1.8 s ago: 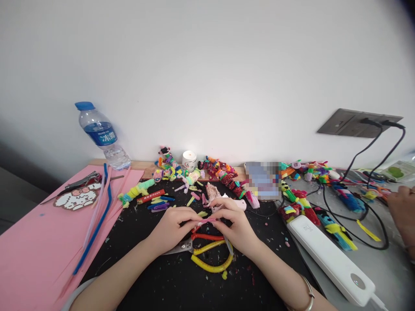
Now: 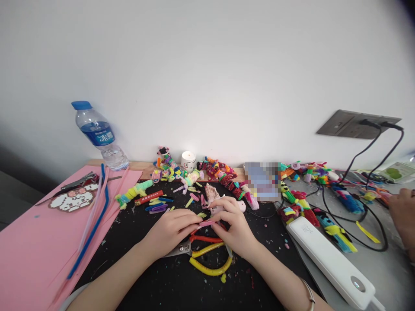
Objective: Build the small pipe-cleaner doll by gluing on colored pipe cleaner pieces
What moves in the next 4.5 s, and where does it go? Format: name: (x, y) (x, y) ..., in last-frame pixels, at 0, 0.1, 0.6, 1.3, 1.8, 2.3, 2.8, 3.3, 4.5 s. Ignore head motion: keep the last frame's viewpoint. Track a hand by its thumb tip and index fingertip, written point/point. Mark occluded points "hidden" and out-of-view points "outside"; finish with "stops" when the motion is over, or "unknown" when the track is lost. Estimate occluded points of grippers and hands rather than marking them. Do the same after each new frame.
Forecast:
short pink pipe cleaner piece: (206, 224) (206, 224) (206, 223) (199, 210) (199, 217) (199, 217) (198, 218) (198, 218) hidden
folded light green pipe cleaner piece: (189, 203) (189, 203) (189, 203) (189, 203) (189, 203) (189, 203) (189, 203) (189, 202) (207, 217)
left hand: (199, 224)/(204, 223) (199, 225)/(204, 223) (198, 226)/(205, 223) (191, 213)/(197, 215) (193, 217)/(197, 220) (192, 218)/(199, 215) (188, 214)/(197, 211) (185, 203)/(191, 198) (200, 218)/(205, 223)
right hand: (214, 220)/(208, 225) (214, 220)/(209, 225) (215, 221)/(210, 227) (218, 215)/(210, 208) (217, 222)/(205, 211) (214, 227)/(203, 217) (215, 229)/(201, 218) (217, 222)/(207, 213) (213, 218)/(208, 221)

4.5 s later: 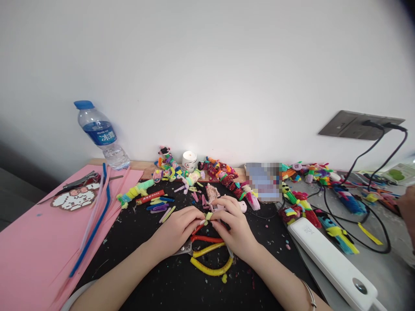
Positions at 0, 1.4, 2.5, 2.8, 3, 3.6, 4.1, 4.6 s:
folded light green pipe cleaner piece: (208, 217) (207, 218) (207, 221) (207, 221) (208, 222) (212, 226) (212, 228) (197, 201)
left hand: (201, 219)/(206, 224) (201, 220)/(203, 226) (204, 221)/(203, 227) (204, 219)/(203, 224) (205, 222)/(203, 228) (206, 227)/(206, 230) (207, 228)/(207, 236) (193, 205)/(194, 210)
right hand: (215, 218)/(209, 221) (219, 223)/(212, 224) (217, 219)/(212, 221) (218, 220)/(211, 222) (220, 219)/(212, 223) (222, 218)/(214, 222) (220, 219)/(213, 223) (233, 213)/(222, 196)

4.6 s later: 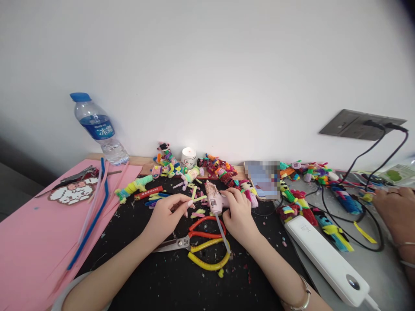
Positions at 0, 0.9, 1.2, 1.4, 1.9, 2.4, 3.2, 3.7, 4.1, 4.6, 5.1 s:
folded light green pipe cleaner piece: (195, 197) (189, 191) stops
left hand: (192, 202)/(193, 207) (184, 196)/(187, 199) stops
right hand: (231, 210)/(221, 193) (219, 207)/(215, 203) (216, 210)/(212, 207) (217, 210)/(213, 208) (216, 211)/(213, 209) (217, 209)/(214, 207) stops

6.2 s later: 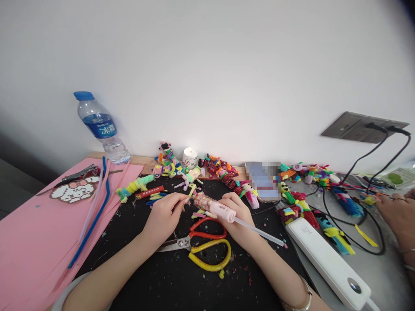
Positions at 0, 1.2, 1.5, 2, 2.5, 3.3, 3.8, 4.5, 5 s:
pink hot glue gun: (216, 206) (224, 196) (222, 196) (220, 192) stops
folded light green pipe cleaner piece: (192, 192) (190, 191) (193, 194) (202, 205) (206, 215) stops
left hand: (185, 199)/(189, 201) (185, 196)/(187, 200) (189, 198)/(191, 203) (196, 208)/(197, 214) (200, 217)/(200, 223) (200, 221)/(205, 217) (201, 220)/(205, 222) stops
right hand: (218, 211)/(214, 209) (228, 202)/(226, 192) (237, 206)/(227, 190) (224, 211)/(219, 189) (213, 215)/(209, 207) (213, 216)/(211, 218) stops

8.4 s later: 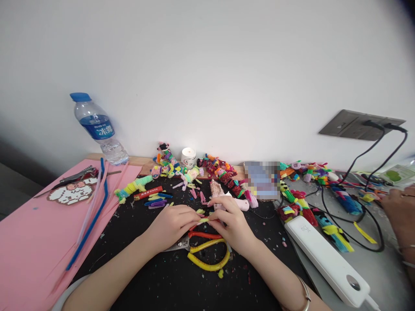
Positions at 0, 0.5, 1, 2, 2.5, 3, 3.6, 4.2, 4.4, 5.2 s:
folded light green pipe cleaner piece: (204, 220) (205, 217) (197, 201) (197, 221) stops
folded light green pipe cleaner piece: hidden hidden (199, 215) (199, 215) (199, 215) (199, 215) (206, 216) (203, 211) (202, 210) (202, 203)
left hand: (199, 220)/(202, 224) (198, 218)/(201, 218) (189, 204)/(193, 206) (186, 214)/(197, 216) (184, 212)/(197, 211) (188, 212)/(200, 209) (200, 221)/(207, 219) (196, 212)/(201, 217) (195, 210)/(199, 215) (193, 206)/(197, 212)
right hand: (210, 218)/(208, 223) (213, 214)/(211, 218) (217, 210)/(212, 206) (223, 207)/(214, 203) (214, 212)/(212, 214) (214, 212)/(210, 215) (217, 213)/(210, 211) (215, 215)/(208, 207) (213, 217)/(209, 202) (223, 209)/(216, 195)

